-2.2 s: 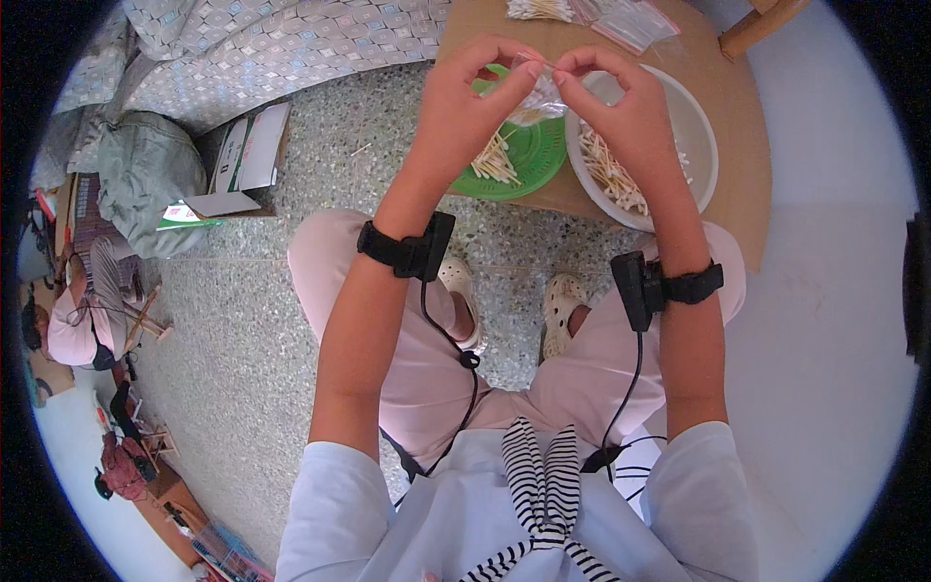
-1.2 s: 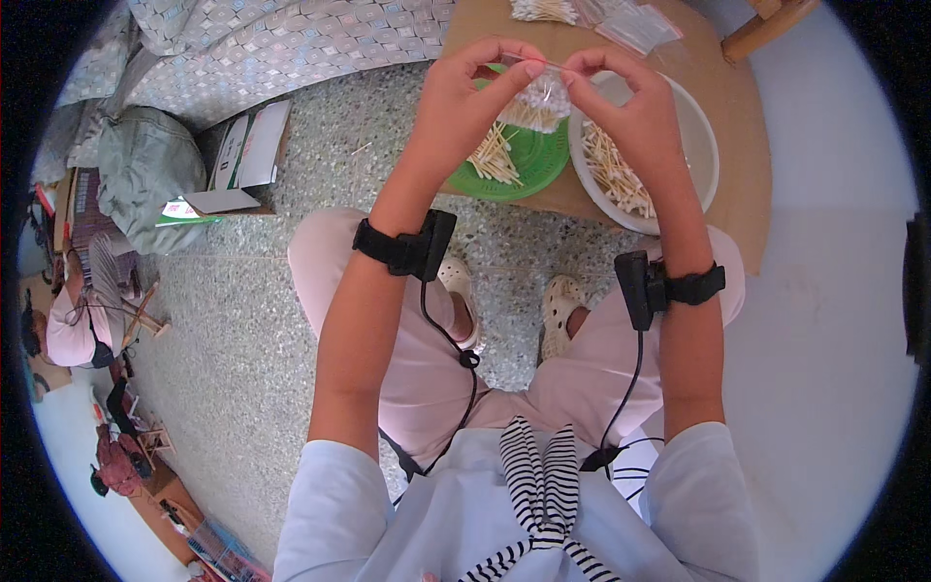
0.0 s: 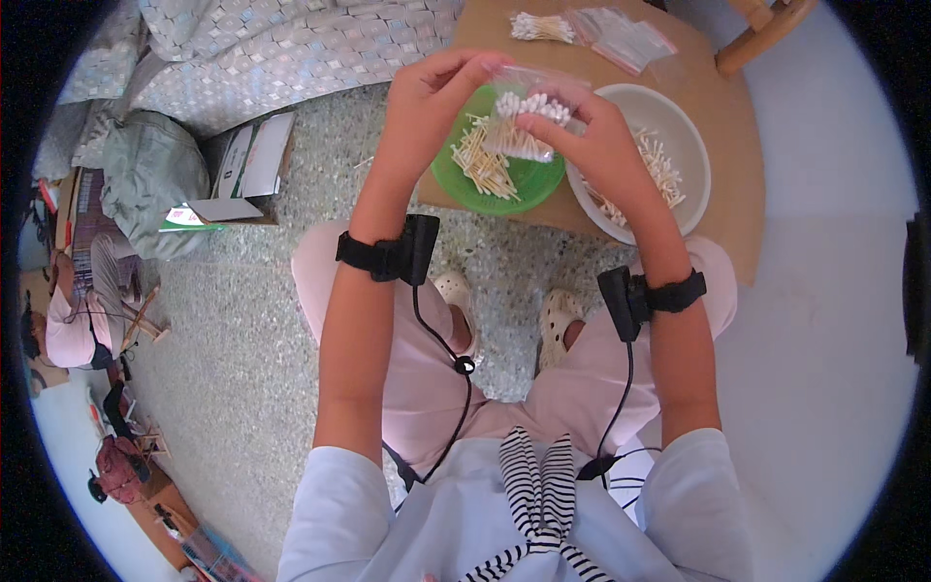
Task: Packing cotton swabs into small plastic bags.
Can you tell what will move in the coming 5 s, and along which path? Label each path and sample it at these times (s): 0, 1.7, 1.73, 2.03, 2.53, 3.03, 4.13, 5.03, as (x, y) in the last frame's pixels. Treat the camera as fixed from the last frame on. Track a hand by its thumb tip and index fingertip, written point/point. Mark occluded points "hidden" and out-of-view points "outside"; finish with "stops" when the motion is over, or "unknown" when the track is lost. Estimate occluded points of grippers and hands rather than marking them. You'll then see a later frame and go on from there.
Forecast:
small zip bag filled with cotton swabs: (529, 119) (537, 42) stops
clear small zip bag: hidden hidden hidden hidden hidden (585, 55) (607, 4) outside
left hand: (492, 68)/(503, 72) (596, 61)/(608, 50) (591, 64)/(603, 55) (588, 63)/(599, 55) (602, 55)/(597, 53) (580, 65)/(593, 58) outside/(622, 5) outside
right hand: (521, 133)/(531, 95) (599, 72)/(597, 77) (610, 66)/(606, 70) (605, 73)/(604, 72) (581, 67)/(574, 70) (565, 75)/(562, 75) (540, 73)/(582, 26) (601, 38)/(624, 12)

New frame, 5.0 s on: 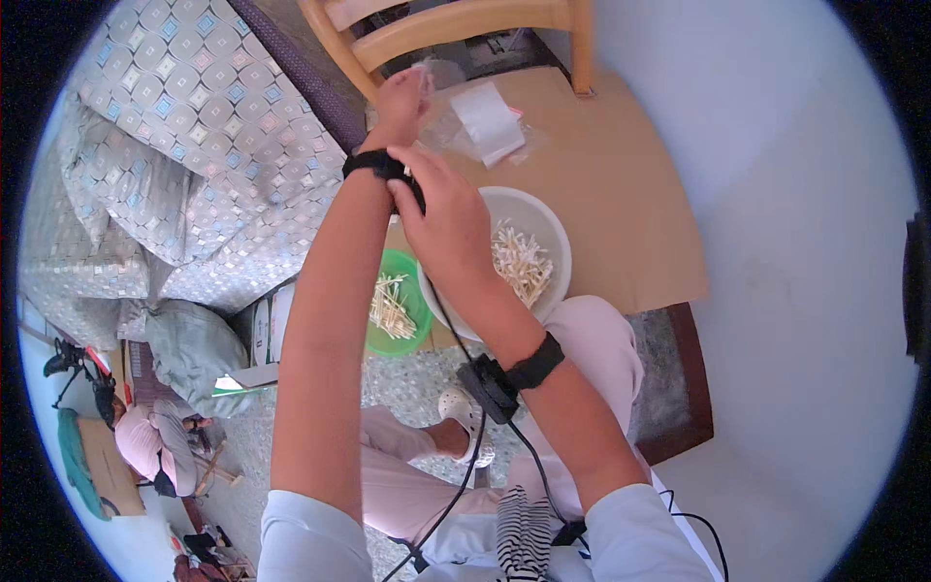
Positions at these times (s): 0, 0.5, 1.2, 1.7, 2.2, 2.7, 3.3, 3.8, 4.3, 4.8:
clear small zip bag: (433, 79) (444, 63) (414, 206) (437, 206) (409, 251) (443, 289) (434, 285) (444, 264) (460, 260) (454, 275)
left hand: (420, 71)/(429, 77) (427, 50)/(441, 55) (413, 237)/(397, 202) (435, 228)/(418, 194) (409, 264)/(429, 246) (398, 288)/(415, 281) (396, 288)/(405, 286) (398, 275)/(402, 268) (404, 270)/(408, 261) (405, 289)/(408, 282)
right hand: (396, 192)/(404, 155) (440, 160)/(452, 130) (426, 222)/(423, 203) (456, 213)/(449, 201) (413, 258)/(399, 207) (481, 293)/(485, 283) (470, 286)/(473, 280) (497, 246)/(498, 239) (517, 248)/(518, 239) (506, 258)/(510, 252)

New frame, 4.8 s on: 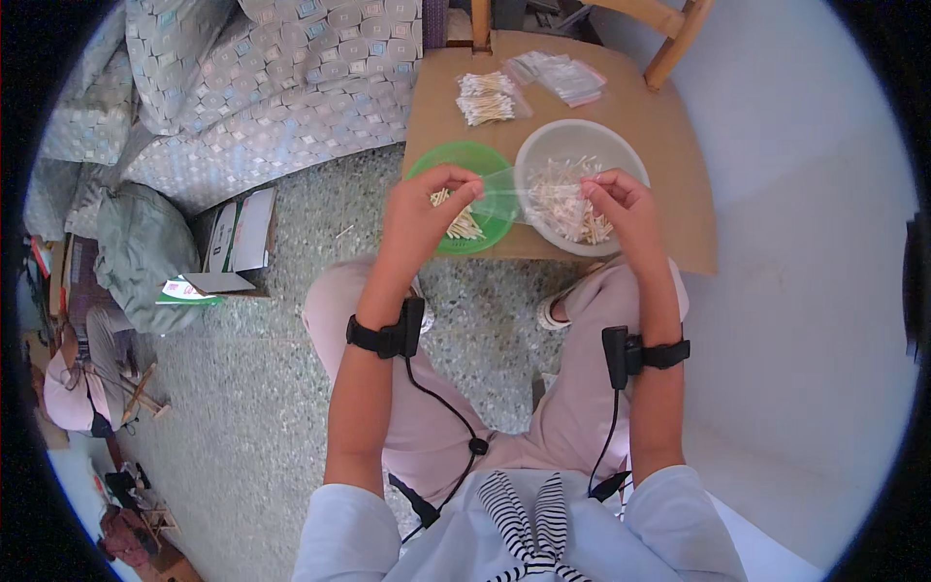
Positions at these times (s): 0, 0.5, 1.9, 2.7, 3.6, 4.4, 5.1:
clear small zip bag: (529, 191) (532, 188) (549, 203) (543, 196) (545, 193) (546, 196) (557, 184)
left hand: (475, 191)/(471, 187) (481, 184)/(477, 191) (561, 217)/(553, 190) (549, 214)/(541, 191) (533, 201)/(529, 187) (537, 201)/(534, 194) (530, 191)/(528, 181)
right hand: (585, 188)/(584, 186) (588, 186)/(589, 184) (562, 193)/(561, 190) (558, 190)/(554, 188) (551, 187)/(548, 182) (551, 195)/(564, 200) (541, 194)/(544, 185)

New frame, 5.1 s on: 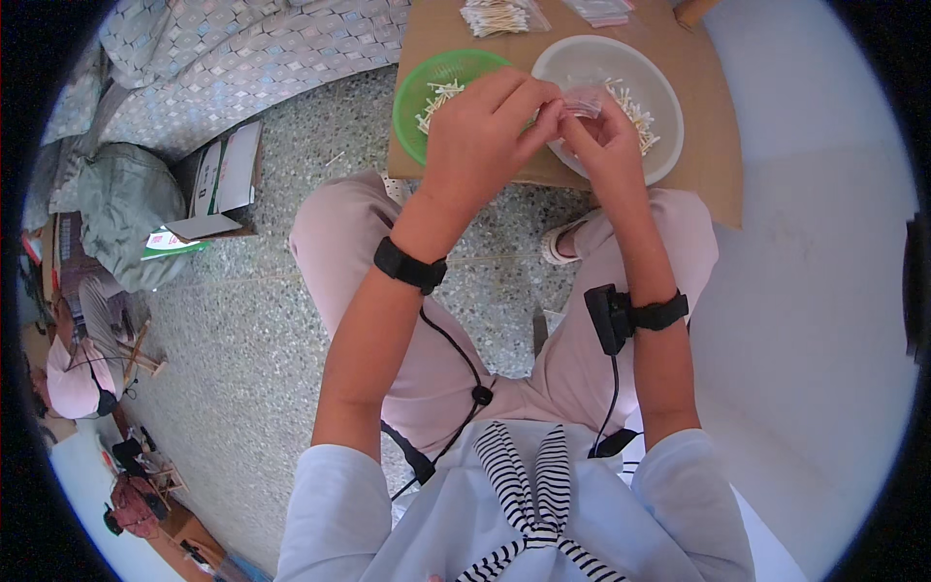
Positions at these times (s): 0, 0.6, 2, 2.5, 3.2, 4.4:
clear small zip bag: (579, 105) (583, 99) (600, 60) (573, 73) (553, 96) (531, 77)
left hand: (547, 110)/(546, 98) (556, 118)/(556, 108) (571, 125)/(566, 107) (534, 69)/(515, 29) (502, 69)/(508, 59) (483, 52)/(494, 60)
right hand: (560, 115)/(563, 105) (584, 114)/(597, 107) (578, 114)/(601, 61) (588, 109)/(580, 80) (610, 99)/(584, 101) (580, 113)/(585, 66)

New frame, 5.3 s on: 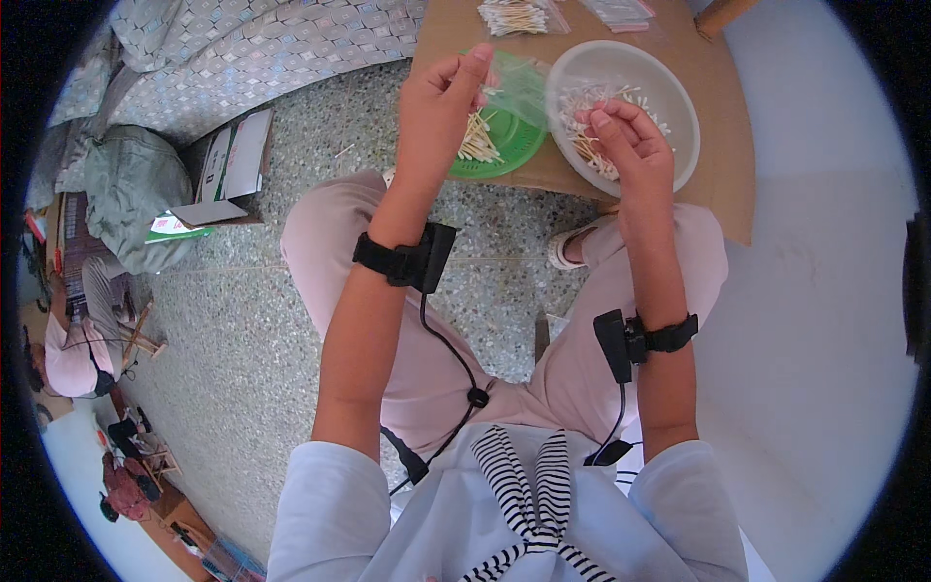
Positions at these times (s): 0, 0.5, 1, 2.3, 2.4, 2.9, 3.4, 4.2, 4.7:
clear small zip bag: (535, 96) (536, 99) (509, 120) (548, 121) stops
wooden cotton swab: hidden hidden hidden hidden hidden (592, 98) (620, 86) (621, 78) (607, 78)
left hand: (482, 55)/(490, 78) (484, 59)/(493, 73) outside/(638, 550) outside outside outside (696, 312)/(703, 219) (606, 90)/(600, 93) (590, 96)/(590, 111)
right hand: (597, 116)/(592, 107) (592, 120)/(590, 115) (568, 136)/(574, 139) (590, 126)/(592, 91) (595, 118)/(596, 90) (612, 111)/(614, 96) (630, 98)/(626, 94) (623, 81)/(618, 76) (626, 77)/(623, 66)

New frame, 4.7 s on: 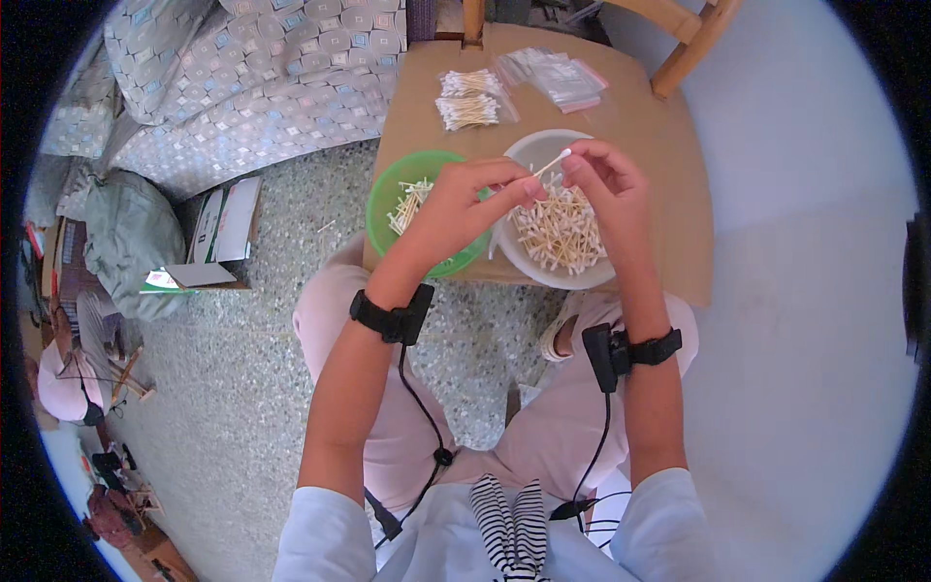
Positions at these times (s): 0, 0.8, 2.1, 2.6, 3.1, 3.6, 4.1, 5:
clear small zip bag: (487, 242) (487, 242) (487, 242) (487, 242) (487, 242) (472, 231) (467, 225) (473, 209)
wooden cotton swab: (547, 167) (536, 145) (522, 173) (529, 142) (545, 151) (511, 197) (517, 194) (477, 214)
left hand: (529, 189)/(532, 202) (522, 162)/(544, 194) (508, 182)/(513, 193) (497, 145)/(500, 139) (496, 172)/(492, 144) (495, 219)/(484, 200) (490, 208)/(490, 181) (490, 153)/(490, 111)
right hand: (565, 165)/(564, 152) (566, 162)/(560, 158) (536, 184)/(535, 167) (556, 162)/(550, 150) (578, 165)/(573, 154) (537, 195)/(536, 190) (545, 194)/(544, 183) (516, 194)/(514, 179)

